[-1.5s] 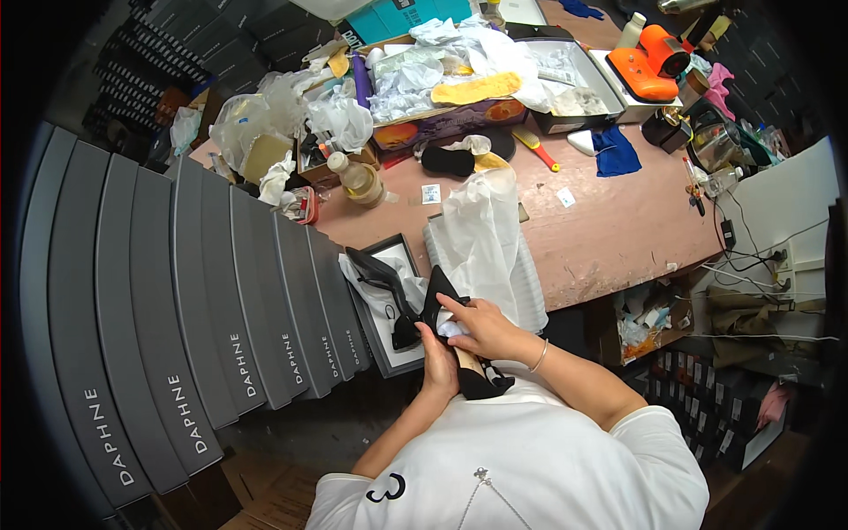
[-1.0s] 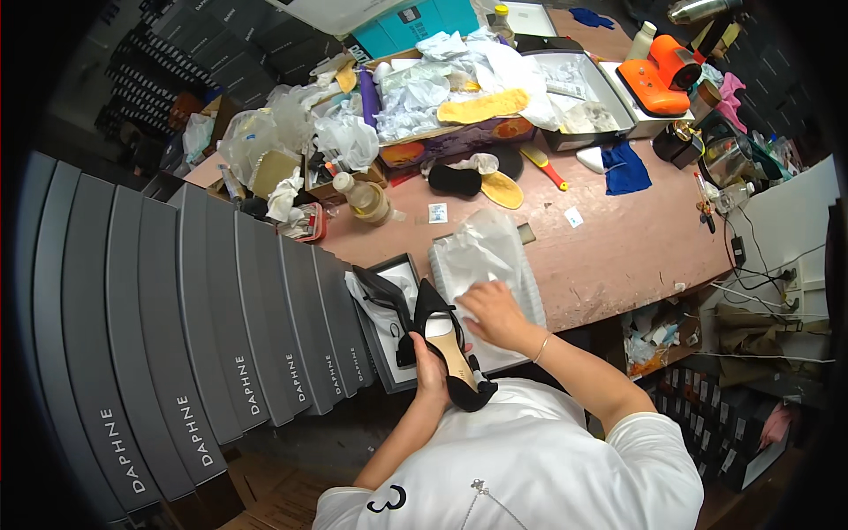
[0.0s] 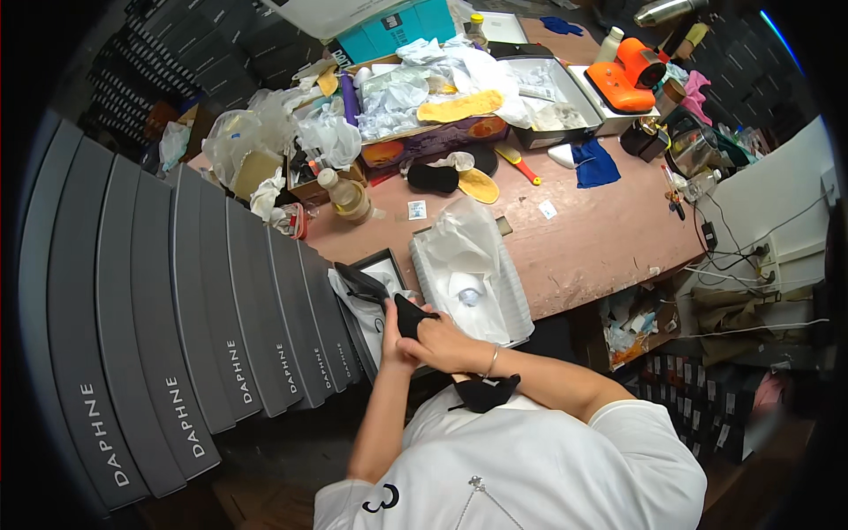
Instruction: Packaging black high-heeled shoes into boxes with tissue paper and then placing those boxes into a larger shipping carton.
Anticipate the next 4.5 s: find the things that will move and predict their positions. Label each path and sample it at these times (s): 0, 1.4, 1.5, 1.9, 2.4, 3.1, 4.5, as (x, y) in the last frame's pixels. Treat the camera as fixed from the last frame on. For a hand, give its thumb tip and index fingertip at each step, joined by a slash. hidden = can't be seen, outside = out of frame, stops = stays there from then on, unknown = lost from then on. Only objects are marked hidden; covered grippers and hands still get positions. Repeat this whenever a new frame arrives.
black high-heeled shoe: (444, 351) (442, 346) (445, 346) (440, 350) (445, 350) (437, 345) (439, 334)
clear plastic toe shaper: (469, 297) (469, 297) (469, 297) (469, 297) (469, 297) hidden (435, 320)
white toe insert: hidden hidden (448, 323) (429, 327) (432, 329) (431, 321) (429, 305)
left hand: (387, 307)/(418, 306) (394, 323)/(435, 313) (396, 321)/(434, 310) (413, 328)/(443, 323) (411, 329)/(445, 321) (427, 329)/(448, 333) (414, 314)/(439, 312)
right hand: (399, 341)/(419, 337) (484, 289)/(486, 286) (483, 329)/(483, 326) (450, 349)/(446, 339) (447, 338)/(435, 321) (465, 285)/(458, 272) (439, 331)/(434, 313)

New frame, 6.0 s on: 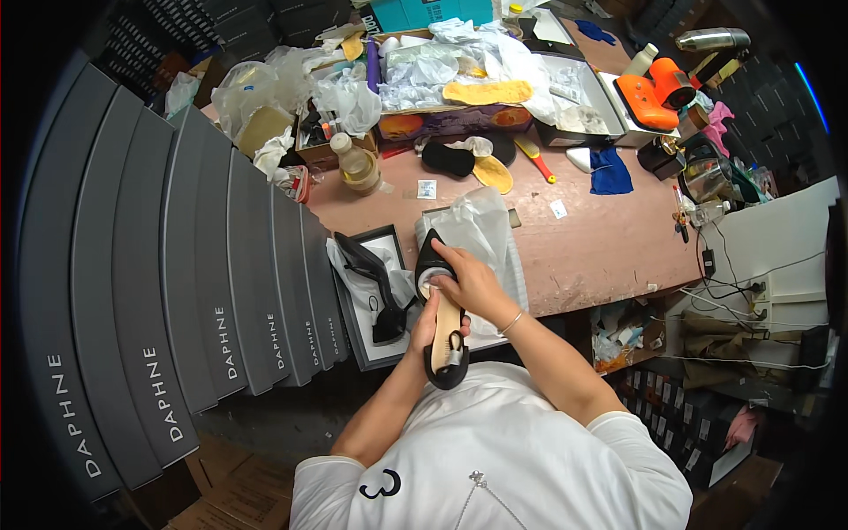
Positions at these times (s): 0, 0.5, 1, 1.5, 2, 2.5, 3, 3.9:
black high-heeled shoe: (441, 313) (407, 302) (439, 309) (413, 241) (411, 240) (407, 219) (421, 247) (393, 282)
black oval sponge: (448, 160) (448, 160) (448, 160) (444, 153) (485, 137) (463, 236) (470, 304) (493, 350)
left hand: (430, 288)/(463, 299) (418, 278)/(443, 265) (417, 313)/(456, 312) (421, 244)/(429, 235) (419, 242)/(426, 234) (418, 216)/(427, 211) (427, 251)/(444, 242) (402, 273)/(417, 273)
right hand: (440, 283)/(441, 241) (447, 355)/(437, 337) (471, 352)/(464, 341) (454, 165)/(449, 150) (486, 151)/(486, 126) (488, 249)/(478, 222) (489, 318)/(471, 304) (502, 360)/(486, 345)

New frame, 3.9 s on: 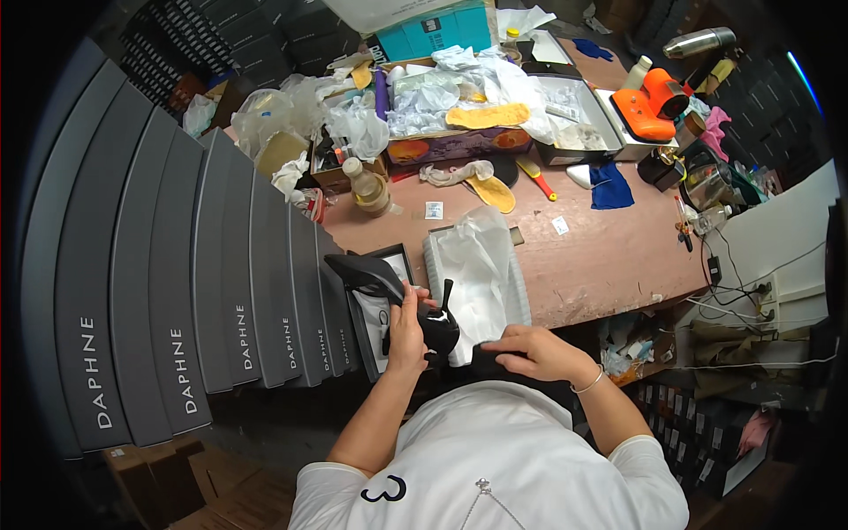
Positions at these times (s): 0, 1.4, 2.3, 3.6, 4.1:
black high-heeled shoe: (399, 295) (441, 265) (468, 291) stops
black oval sponge: (493, 358) (530, 313) (528, 234) (453, 356) (568, 228)
left hand: (407, 287)/(421, 287) (435, 291)/(455, 286) (463, 320)/(455, 316) (385, 299)/(418, 306) (396, 321)/(384, 315)
right hand: (501, 366)/(486, 352) (526, 332)/(526, 306) (527, 245)/(530, 240) (471, 371)/(463, 357) (493, 293)/(496, 265)

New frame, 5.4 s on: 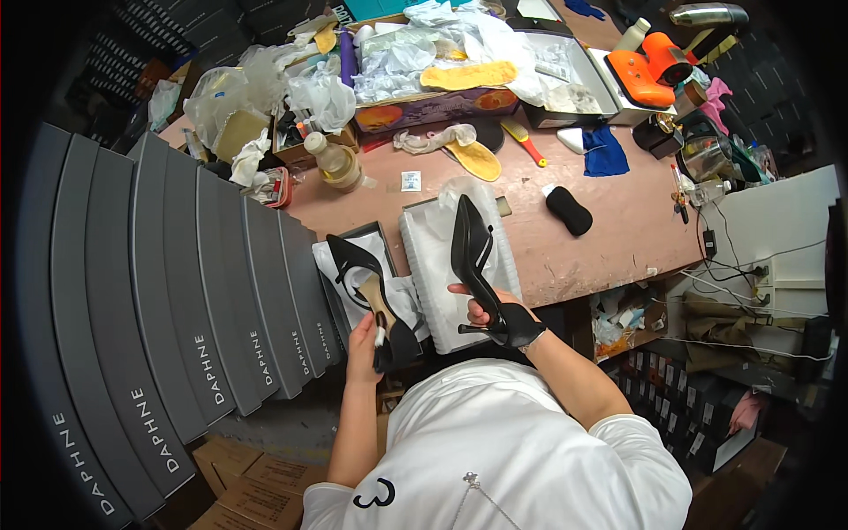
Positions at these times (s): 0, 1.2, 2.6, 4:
black high-heeled shoe: (481, 276) (546, 241) (537, 245) (537, 245)
black high-heeled shoe: (372, 299) (417, 304) (529, 254) (416, 315)
white tissue paper sheet: (391, 281) (391, 281) (355, 251) (362, 236)
left hand: (374, 318)/(382, 311) (416, 326)/(443, 307) (398, 320)/(382, 297) (411, 322)/(425, 309)
right hand: (479, 294)/(455, 289) (540, 254)/(534, 233) (589, 281)/(522, 261) (449, 369)/(452, 351)

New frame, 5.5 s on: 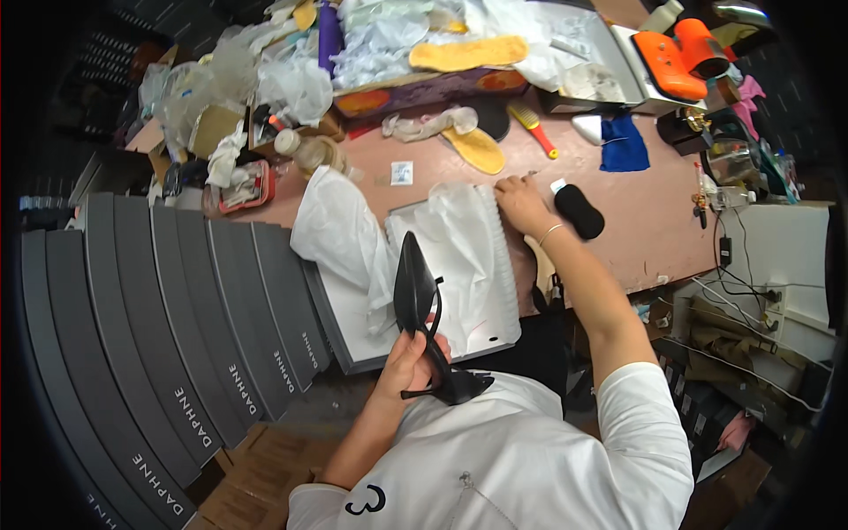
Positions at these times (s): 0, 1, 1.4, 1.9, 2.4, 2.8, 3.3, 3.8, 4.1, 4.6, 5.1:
black high-heeled shoe: (424, 323) (421, 361) (419, 361) (424, 356) (428, 363) (433, 360) (434, 364) (430, 362) (427, 361) (430, 361) (436, 363)
small brown eraser block: hidden (416, 417) (422, 438) (410, 411) (432, 441) (423, 414) (444, 439) (427, 423) (420, 422) (434, 433) (437, 436)
left hand: (416, 331)/(437, 317) (406, 365)/(438, 361) (403, 368)/(438, 363) (412, 365)/(445, 356) (410, 373)/(445, 366) (415, 372)/(451, 363) (415, 374)/(451, 367) (411, 368)/(448, 362) (410, 368)/(444, 357) (414, 371)/(447, 363) (418, 370)/(450, 362)
right hand: (501, 201)/(498, 196) (436, 404)/(436, 394) (441, 416)/(441, 407) (438, 401)/(437, 393) (445, 414)/(447, 408) (442, 401)/(444, 395) (450, 414)/(453, 406) (442, 402)/(444, 397) (439, 404)/(440, 397) (448, 413)/(452, 408) (446, 413)/(451, 405)

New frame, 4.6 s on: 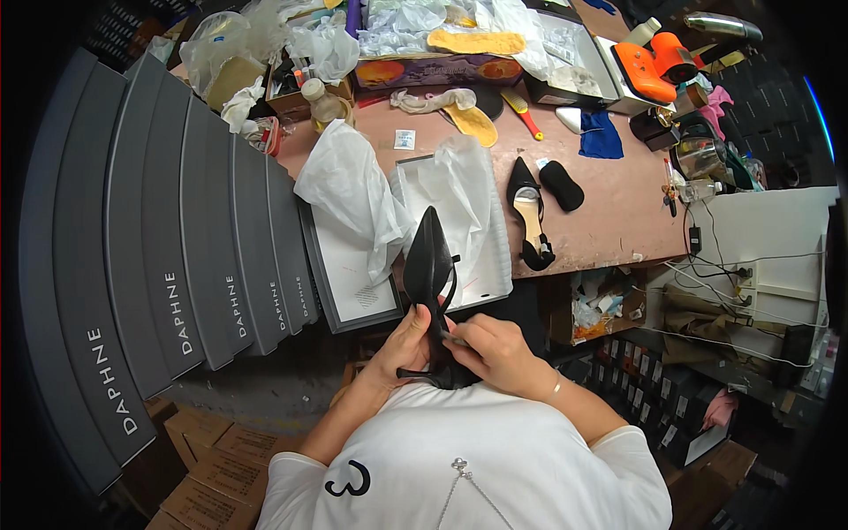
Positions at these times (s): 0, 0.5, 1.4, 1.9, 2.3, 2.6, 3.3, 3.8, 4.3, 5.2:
small brown eraser block: (453, 339) (458, 339) (444, 322) (462, 346) (446, 327) (462, 343) (469, 344) (452, 324) (462, 336) (455, 319)
right hand: (452, 348)/(458, 338) (450, 346)/(457, 333) (450, 339)/(455, 326) (455, 348)/(460, 335) (448, 340)/(452, 327) (454, 348)/(456, 333) (461, 351)/(463, 334) (455, 338)/(463, 325) (459, 347)/(464, 334) (459, 336)/(464, 320)

